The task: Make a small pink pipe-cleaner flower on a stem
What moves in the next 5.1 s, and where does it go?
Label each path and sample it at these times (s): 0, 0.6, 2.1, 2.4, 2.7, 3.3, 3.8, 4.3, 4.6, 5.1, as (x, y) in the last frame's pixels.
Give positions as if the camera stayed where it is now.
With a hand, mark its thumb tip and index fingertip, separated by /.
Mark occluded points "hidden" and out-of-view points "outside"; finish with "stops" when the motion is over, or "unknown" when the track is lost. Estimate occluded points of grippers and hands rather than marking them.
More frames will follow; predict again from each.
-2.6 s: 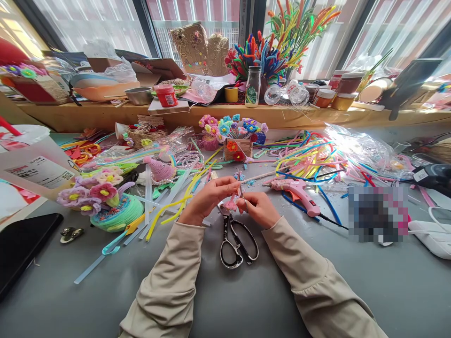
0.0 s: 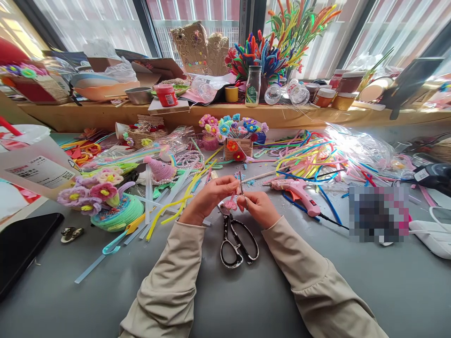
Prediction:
small pink pipe-cleaner flower: (230, 204) (230, 204) (230, 202) (230, 202) (231, 202) (230, 189) (233, 161) (240, 160) (238, 161) (226, 165)
thin dark floral stem wire: (241, 185) (244, 181) (241, 183) (242, 183) (242, 183) (251, 176) (261, 173) (250, 180) stops
left hand: (239, 184)/(235, 193) (239, 185)/(237, 193) (238, 184)/(235, 191) (237, 183)/(235, 192) (238, 183)/(236, 192) (238, 178)/(240, 177) (237, 179)/(243, 173) (239, 181)/(247, 175) (234, 176)/(236, 171) (227, 171)/(228, 157)
right hand: (236, 196)/(243, 213) (241, 194)/(243, 212) (237, 196)/(244, 213) (238, 196)/(244, 213) (237, 196)/(244, 213) (244, 187)/(248, 206) (248, 182)/(246, 191) (238, 191)/(236, 192) (238, 191)/(238, 195) (236, 196)/(235, 200)

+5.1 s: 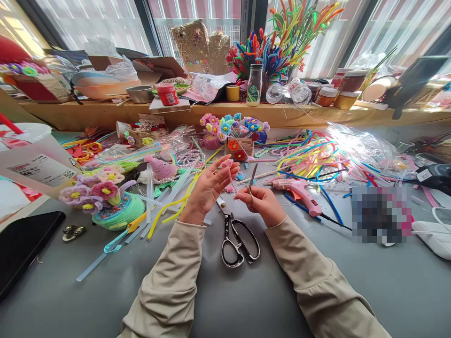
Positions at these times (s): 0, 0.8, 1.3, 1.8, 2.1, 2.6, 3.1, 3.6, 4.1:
small pink pipe-cleaner flower: (228, 164) (232, 157) (235, 150) (242, 155) (242, 159) (242, 161) (238, 156) (239, 160) (234, 158)
thin dark floral stem wire: (252, 178) (262, 175) (257, 175) (241, 190) stops
left hand: (228, 170)/(229, 156) (242, 185)/(245, 182) (239, 177)/(239, 176) (240, 182)/(229, 180) (241, 185)/(229, 185) (241, 189)/(231, 186) (241, 184)/(236, 186) (241, 191)/(232, 192) (238, 187)/(229, 190)
right hand: (238, 195)/(237, 199) (247, 187)/(244, 190) (249, 183)/(238, 200) (237, 206)/(239, 221) (237, 207)/(242, 221) (236, 210)/(245, 221) (233, 203)/(247, 217) (236, 207)/(252, 217) (234, 206)/(253, 218)

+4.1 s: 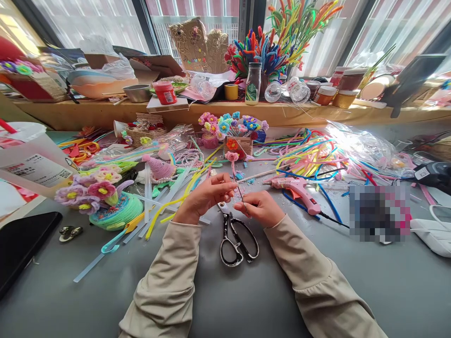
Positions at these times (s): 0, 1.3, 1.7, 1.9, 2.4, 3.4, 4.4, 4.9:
small pink pipe-cleaner flower: (233, 157) (236, 156) (241, 160) (236, 158) (240, 158) (241, 160) stops

